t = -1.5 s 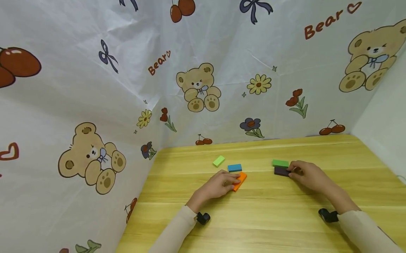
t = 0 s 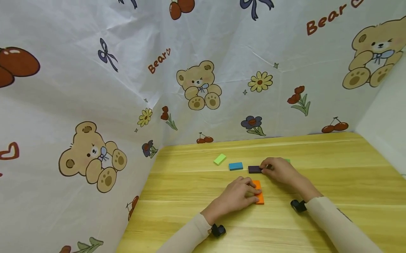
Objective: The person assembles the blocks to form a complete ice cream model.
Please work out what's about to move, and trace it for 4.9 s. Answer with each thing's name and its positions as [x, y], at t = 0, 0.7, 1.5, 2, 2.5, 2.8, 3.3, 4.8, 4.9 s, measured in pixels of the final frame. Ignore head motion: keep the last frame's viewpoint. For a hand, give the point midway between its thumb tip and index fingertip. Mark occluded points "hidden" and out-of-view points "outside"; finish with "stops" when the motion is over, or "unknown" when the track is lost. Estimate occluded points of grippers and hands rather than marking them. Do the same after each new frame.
dark purple block: [256, 169] [253, 170] [252, 171] [253, 175] stops
left hand: [264, 197] [263, 187] [253, 172] [253, 176] [254, 178] [254, 179] [255, 179] [262, 189] [262, 189]
right hand: [265, 170] [263, 171] [262, 172] [263, 176] [263, 180] [263, 180] [264, 181] [289, 161] [289, 161]

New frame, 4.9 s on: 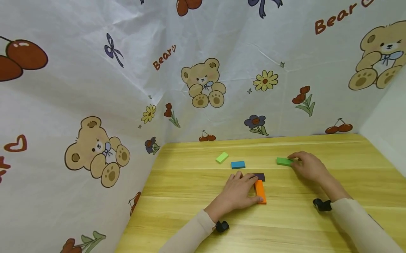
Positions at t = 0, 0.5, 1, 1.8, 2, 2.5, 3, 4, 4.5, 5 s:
green block: [284, 162] [284, 161] [275, 162] [261, 165] [257, 165] [254, 165] [254, 166] [254, 169] stops
right hand: [293, 161] [293, 162] [283, 163] [269, 164] [265, 165] [262, 165] [262, 166] [262, 169] stops

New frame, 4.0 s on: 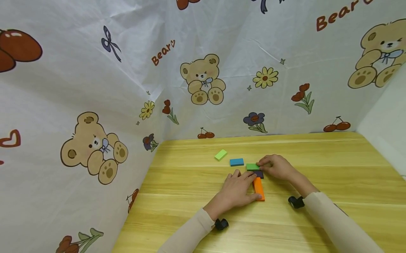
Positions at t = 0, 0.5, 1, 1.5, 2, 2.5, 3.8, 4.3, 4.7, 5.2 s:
left hand: [263, 186] [264, 186] [263, 186] [263, 186] [263, 186] [263, 186] [263, 185] [263, 185] [263, 184] [243, 165]
right hand: [261, 167] [261, 168] [261, 167] [261, 166] [262, 167] [262, 167] [260, 179] stops

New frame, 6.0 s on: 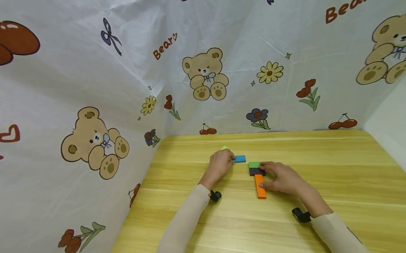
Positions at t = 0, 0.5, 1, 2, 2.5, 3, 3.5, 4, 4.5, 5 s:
blue block: [240, 159] [243, 154] [252, 152] [257, 155] [257, 158] stops
left hand: [238, 160] [242, 156] [251, 153] [255, 157] [255, 159] [254, 160] [254, 160] [254, 158] [227, 148] [225, 151]

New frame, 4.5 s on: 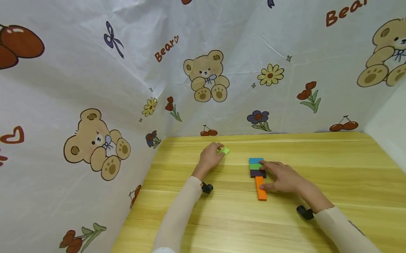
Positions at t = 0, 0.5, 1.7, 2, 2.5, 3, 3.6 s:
small lime green block: [225, 151] [225, 152] [249, 149] [256, 150] [259, 151] [258, 153] [258, 155]
left hand: [227, 150] [225, 153] [248, 150] [255, 151] [258, 151] stops

